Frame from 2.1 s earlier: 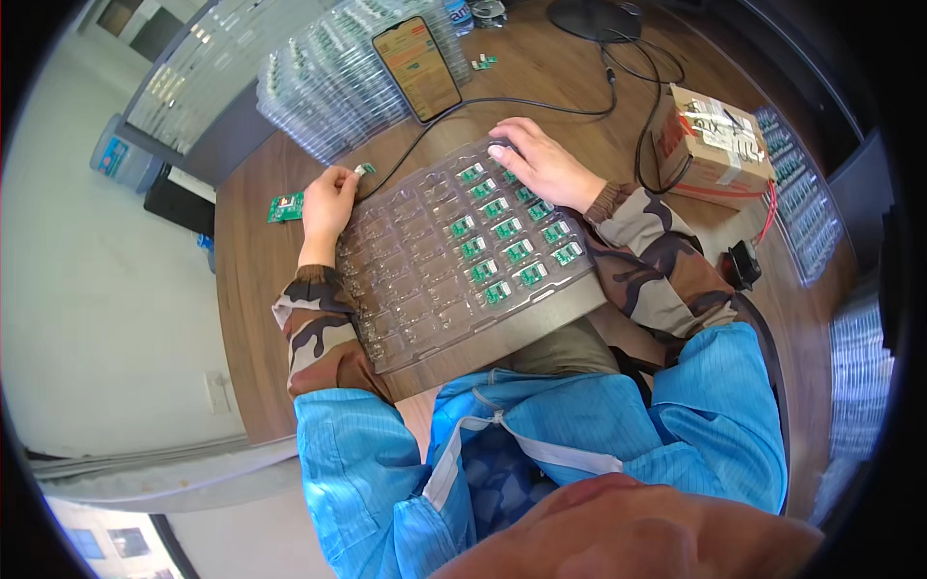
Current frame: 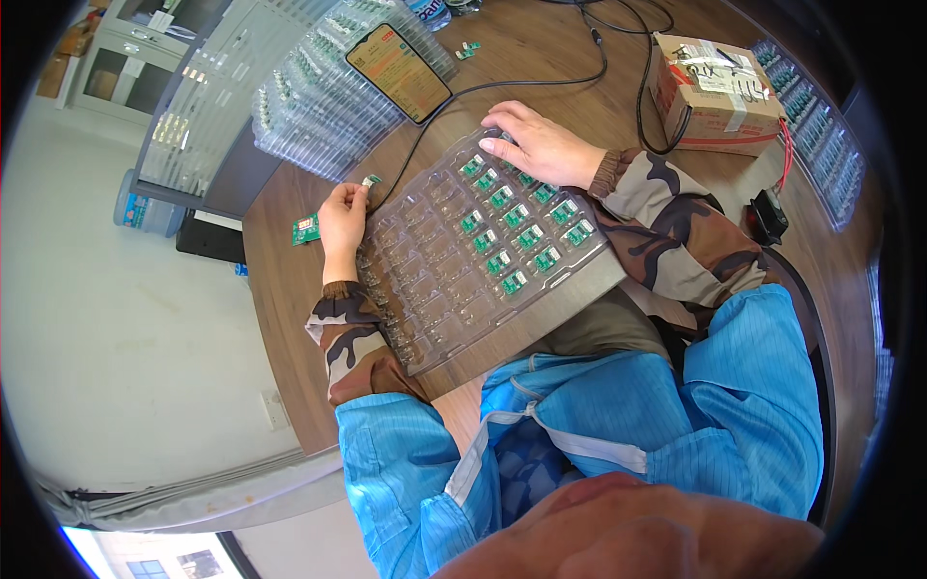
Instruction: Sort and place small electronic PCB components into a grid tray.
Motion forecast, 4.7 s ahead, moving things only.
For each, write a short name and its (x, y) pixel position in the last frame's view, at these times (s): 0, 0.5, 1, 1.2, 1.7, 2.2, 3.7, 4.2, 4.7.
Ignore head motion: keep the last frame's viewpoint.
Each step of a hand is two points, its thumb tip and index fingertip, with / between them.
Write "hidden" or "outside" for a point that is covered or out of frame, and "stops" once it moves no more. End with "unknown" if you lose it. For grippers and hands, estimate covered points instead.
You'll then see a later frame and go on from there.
small green PCB with white socket: (372, 179) (372, 181) (370, 180) (368, 180) (375, 180) (381, 173) (380, 170) (421, 147) (441, 146)

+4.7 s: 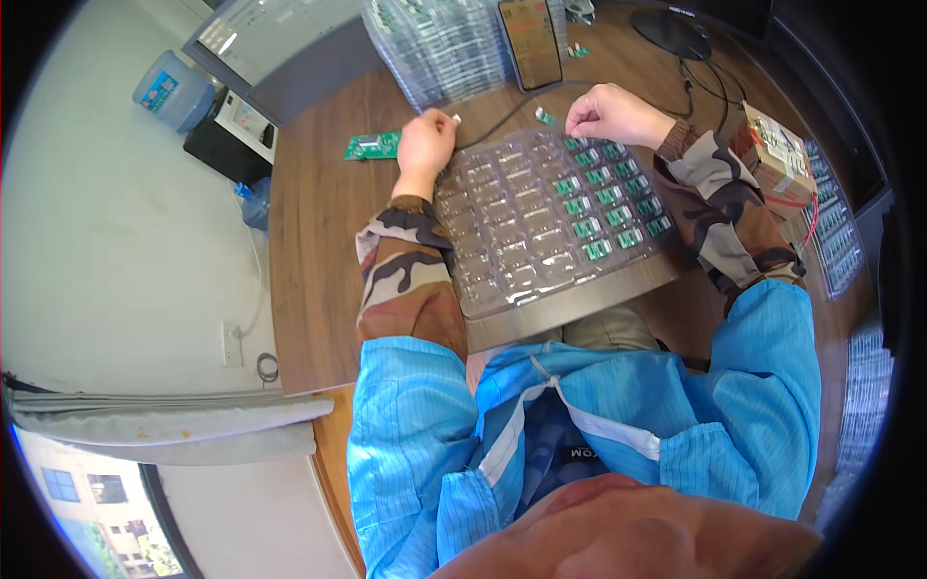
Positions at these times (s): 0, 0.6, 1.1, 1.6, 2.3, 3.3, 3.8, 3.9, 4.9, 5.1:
small green PCB with white socket: (566, 185) (566, 185) (506, 141) (456, 110) stops
right hand: (580, 132)/(574, 128) (575, 187)/(567, 181) (493, 120)/(486, 118) (460, 105)/(458, 104) (456, 109)/(455, 107) (601, 171)/(598, 155) (787, 258)/(789, 251) (784, 259)/(786, 252) (784, 263)/(781, 241) (785, 268)/(782, 245)

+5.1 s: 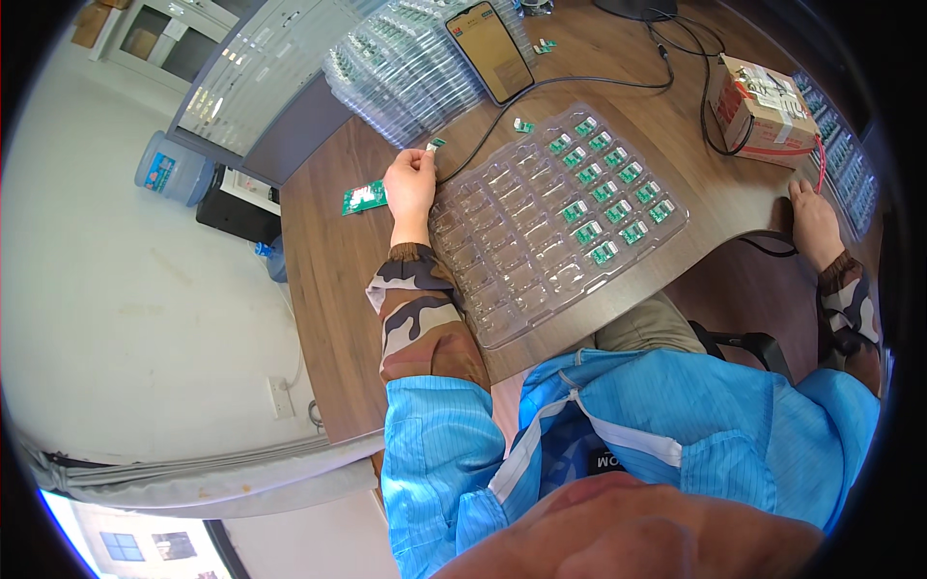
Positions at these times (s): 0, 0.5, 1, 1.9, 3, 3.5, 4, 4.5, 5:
small green PCB with white socket: (523, 126) (523, 126) (523, 126) (523, 126) (718, 242) (808, 237) (853, 138) hidden hidden
small green PCB with white socket: (436, 143) (441, 141) (435, 147) (440, 148) (424, 154) (416, 155) (411, 159) stops
white test connector plug: (430, 149) (435, 147) (430, 153) (433, 152) (419, 158) (412, 160) stops
left hand: (429, 153)/(426, 159) (433, 150)/(429, 158) (430, 155)/(426, 162) (430, 156)/(426, 162) (419, 158)/(415, 166) (412, 159)/(410, 169) stops
right hand: (805, 216)/(797, 193) (807, 216)/(799, 193) (556, 90)/(550, 62) (523, 94)/(522, 93) (725, 257)/(719, 247) (815, 248)/(815, 236) (856, 135)/(860, 144) (842, 134)/(850, 147) (843, 140)/(849, 148)

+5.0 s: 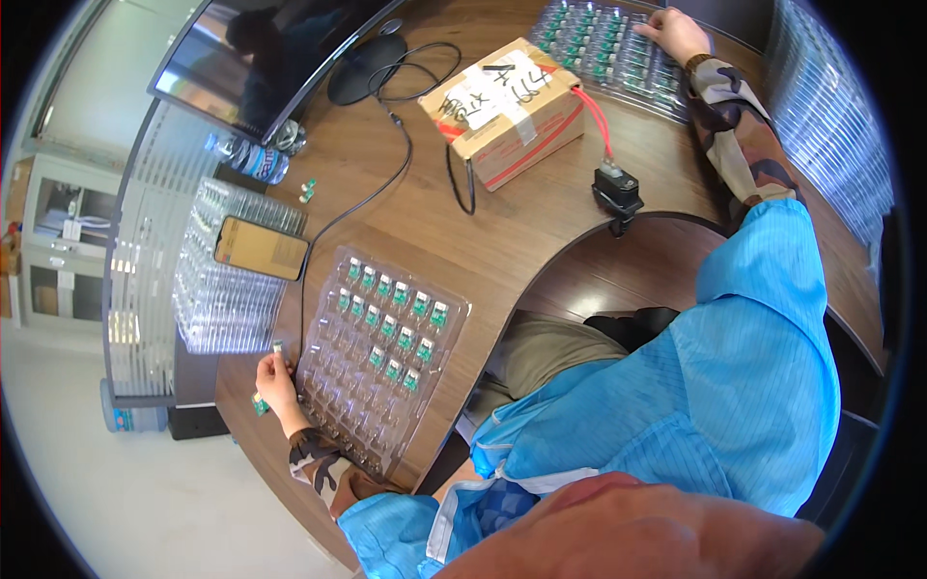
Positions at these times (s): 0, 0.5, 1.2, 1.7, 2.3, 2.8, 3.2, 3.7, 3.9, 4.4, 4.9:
small green PCB with white socket: (277, 347) (280, 345) (284, 337) stops
white test connector plug: (277, 353) (280, 350) (283, 344) stops
right hand: (642, 29)/(656, 29) (642, 30)/(652, 24) (512, 161)/(499, 151) (354, 278)/(353, 271) (365, 285)/(362, 280) stops

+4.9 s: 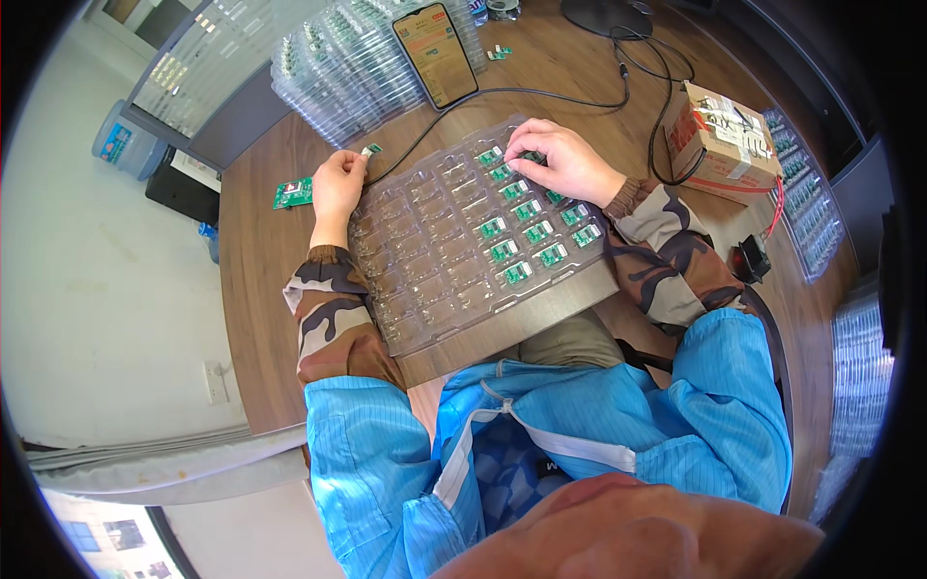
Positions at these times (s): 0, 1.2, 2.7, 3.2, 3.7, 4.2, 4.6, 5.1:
small green PCB with white socket: (372, 149) hidden (375, 149) (376, 142) (392, 144) (408, 146) (422, 147) (429, 140)
right hand: (518, 165)/(514, 159) (515, 165)/(513, 159) (750, 246)/(748, 229) (700, 215)/(699, 199) (380, 146)/(384, 142) (375, 136)/(378, 134) (426, 143)/(429, 141) (444, 206)/(444, 199)

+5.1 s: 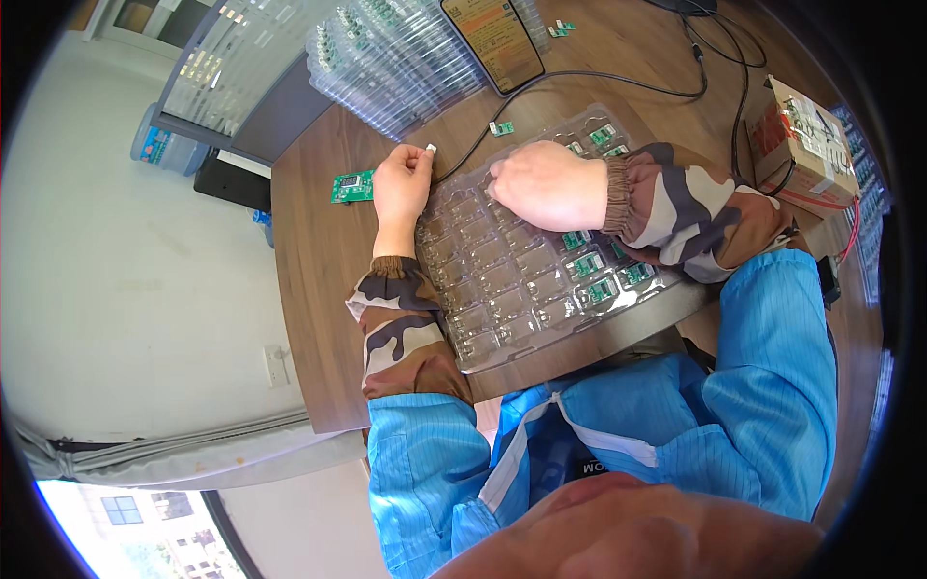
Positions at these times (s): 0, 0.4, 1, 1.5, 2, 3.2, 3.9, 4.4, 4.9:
small green PCB with white socket: (575, 239) (575, 239) (575, 239) (572, 244) (520, 232) (436, 122) stops
white test connector plug: (430, 149) (431, 151) (432, 144) (431, 148) hidden (433, 128) stops
right hand: (518, 204)/(518, 196) (556, 208)/(542, 200) (575, 210)/(574, 210) (587, 237)/(587, 225) (533, 233)/(531, 228) (441, 115)/(437, 112) (455, 147)/(446, 105) (812, 264)/(817, 241) (823, 248)/(819, 226)

